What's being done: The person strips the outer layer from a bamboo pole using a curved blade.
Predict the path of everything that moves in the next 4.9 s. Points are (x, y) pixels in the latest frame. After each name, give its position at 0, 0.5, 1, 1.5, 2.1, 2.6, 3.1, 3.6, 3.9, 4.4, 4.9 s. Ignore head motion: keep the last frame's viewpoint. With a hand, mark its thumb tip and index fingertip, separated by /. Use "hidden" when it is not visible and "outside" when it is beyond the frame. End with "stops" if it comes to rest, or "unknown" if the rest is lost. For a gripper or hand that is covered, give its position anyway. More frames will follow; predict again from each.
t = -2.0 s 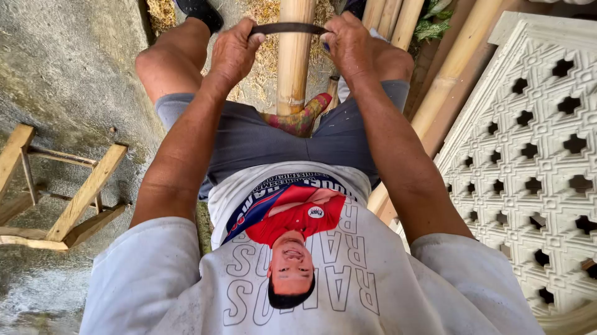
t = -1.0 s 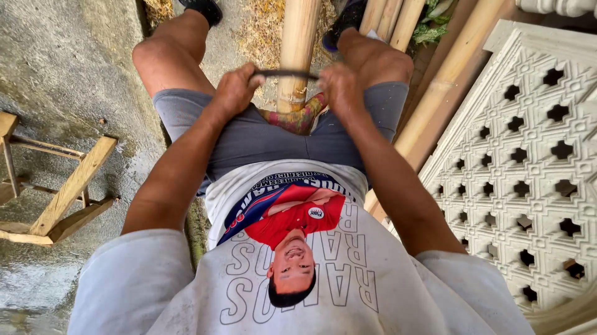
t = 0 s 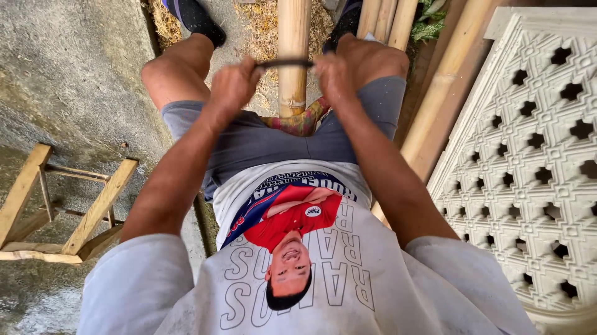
curved metal blade: (281, 62) (284, 65) (283, 83) (279, 68) (272, 90) (270, 82) (269, 87) (274, 82) (273, 82) (268, 94) (211, 60)
left hand: (262, 69)/(252, 70) (268, 75)/(257, 78) (266, 91)/(256, 93) (260, 80)/(250, 83) (252, 98)/(242, 98) (252, 93)/(241, 95) (252, 97)/(241, 99) (257, 92)/(247, 95) (256, 95)/(247, 97) (250, 104)/(243, 105) (207, 99)/(210, 108)
right hand: (319, 57)/(315, 65) (318, 56)/(317, 66) (316, 73)/(316, 83) (318, 64)/(316, 73) (308, 94)/(308, 93) (306, 81)/(310, 83) (309, 87)/(309, 89) (310, 75)/(309, 80) (312, 84)/(309, 83) (310, 100)/(307, 96) (304, 84)/(308, 79)

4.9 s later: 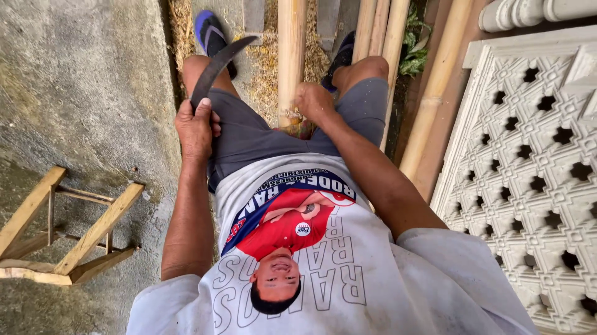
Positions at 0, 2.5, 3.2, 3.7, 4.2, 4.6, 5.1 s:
curved metal blade: (214, 67) (276, 37) (271, 29) (271, 34) outside outside outside
left hand: (207, 100)/(209, 109) (257, 40)/(249, 42) (251, 30)/(243, 33) (253, 33)/(245, 37) (249, 8)/(240, 17) outside (244, 3)/(235, 7)
right hand: (295, 100)/(298, 97) (310, 30)/(310, 29) (310, 20)/(308, 22) (313, 26)/(312, 28) outside outside outside

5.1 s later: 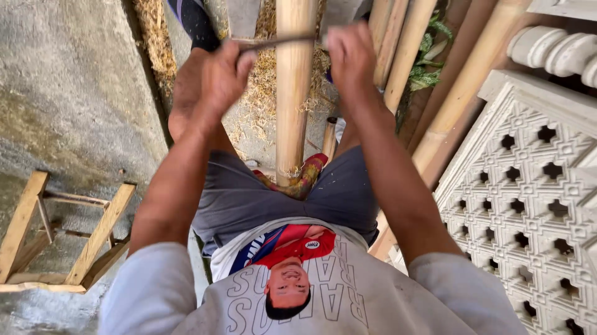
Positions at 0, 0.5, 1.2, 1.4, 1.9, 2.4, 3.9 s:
curved metal blade: (277, 41) (273, 36) (247, 21) (276, 43) (281, 22) (288, 62) (287, 93)
left hand: (254, 51)/(244, 50) (250, 55)/(240, 50) (251, 32)/(243, 32) (255, 64)/(243, 64) (261, 45)/(250, 53) (270, 82)/(259, 83) (267, 103)/(256, 104)
right hand: (332, 37)/(333, 37) (331, 40)/(331, 41) (337, 7)/(341, 14) (332, 38)/(332, 43) (337, 23)/(340, 24) (326, 59)/(326, 60) (322, 82)/(323, 88)

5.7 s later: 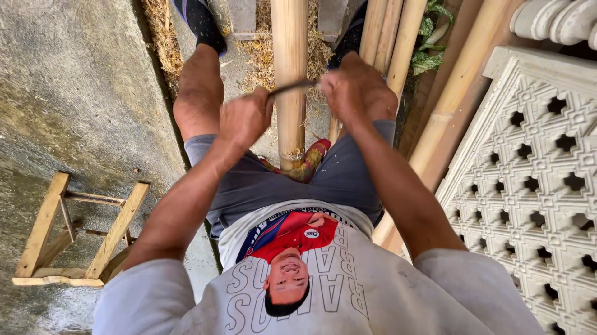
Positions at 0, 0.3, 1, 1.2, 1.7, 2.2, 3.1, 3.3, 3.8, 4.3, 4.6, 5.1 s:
curved metal blade: (289, 87) (262, 2) (270, 21) (270, 57) (272, 102) (269, 60) (281, 101) (276, 75) (284, 95) (269, 83) (273, 98) (283, 112)
left hand: (272, 97)/(260, 101) (265, 8)/(252, 5) (248, 38)/(240, 46) (250, 70)/(239, 75) (252, 113)/(245, 112) (248, 69)/(239, 71) (259, 106)/(253, 102) (255, 91)/(246, 93) (265, 108)/(255, 107) (255, 105)/(250, 108) (260, 111)/(252, 112) (269, 123)/(259, 119)
right hand: (321, 85)/(323, 91) outside (314, 23)/(317, 24) (313, 56)/(315, 54) (310, 103)/(315, 98) (317, 55)/(318, 56) (324, 139)/(326, 139) (363, 277)/(361, 269) outside outside (345, 302)/(350, 297) (314, 112)/(313, 103)

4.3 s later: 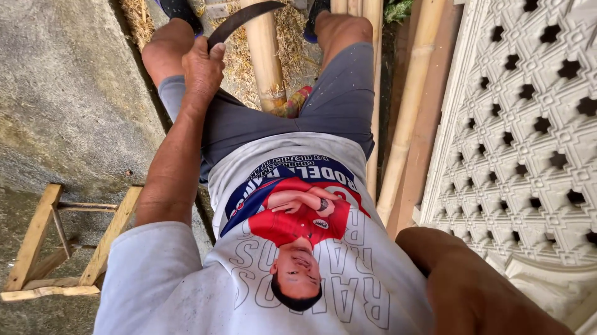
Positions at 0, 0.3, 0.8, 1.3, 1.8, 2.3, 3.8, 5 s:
curved metal blade: (235, 20) (241, 37) (255, 58) (253, 73) (256, 62) (236, 36) outside outside
bamboo pole: (264, 54) (264, 54) (264, 54) (264, 54) (264, 54) (264, 54) outside outside
left hand: (223, 44)/(220, 52) (230, 53)/(222, 57) (242, 68)/(232, 67) (238, 81)/(228, 81) (240, 71)/(233, 73) (224, 56)/(216, 60) outside/(201, 0) (206, 1)/(209, 9)
right hand: (370, 240)/(371, 234) (334, 179)/(341, 183) (286, 56)/(285, 47) (289, 64)/(291, 72) (293, 58)/(294, 62) (296, 59)/(302, 40) outside (260, 39)/(276, 21)

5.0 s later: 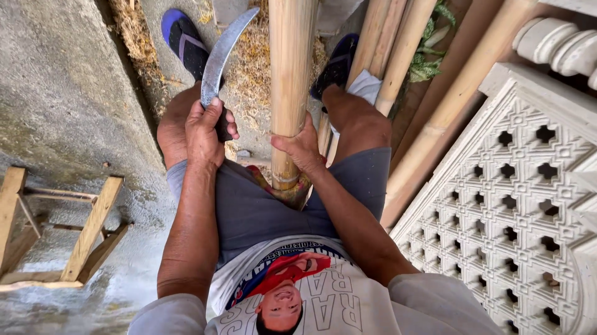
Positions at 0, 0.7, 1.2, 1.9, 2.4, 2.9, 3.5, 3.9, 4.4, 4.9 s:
curved metal blade: (219, 54) (215, 66) (219, 67) (251, 95) (256, 118) (255, 154) (259, 163) (260, 138) (257, 97) (252, 97)
bamboo pole: (290, 88) (291, 105) (287, 102) (279, 144) stops
left hand: (216, 99)/(218, 105) (213, 109)/(215, 111) (219, 103)/(220, 106) (232, 116)/(229, 119) (241, 130)/(230, 130) (240, 162)/(232, 161) (244, 162)/(236, 160) (244, 139)/(237, 138) (240, 109)/(234, 110) (236, 104)/(235, 107)
right hand: (272, 139)/(290, 107) (266, 139)/(300, 109) (269, 132)/(284, 106) (300, 88)/(307, 83) (303, 115)/(305, 112) (298, 157)/(300, 154) (306, 162)/(308, 164) (308, 141)/(311, 142) (308, 103)/(313, 103) (302, 110)/(305, 110)

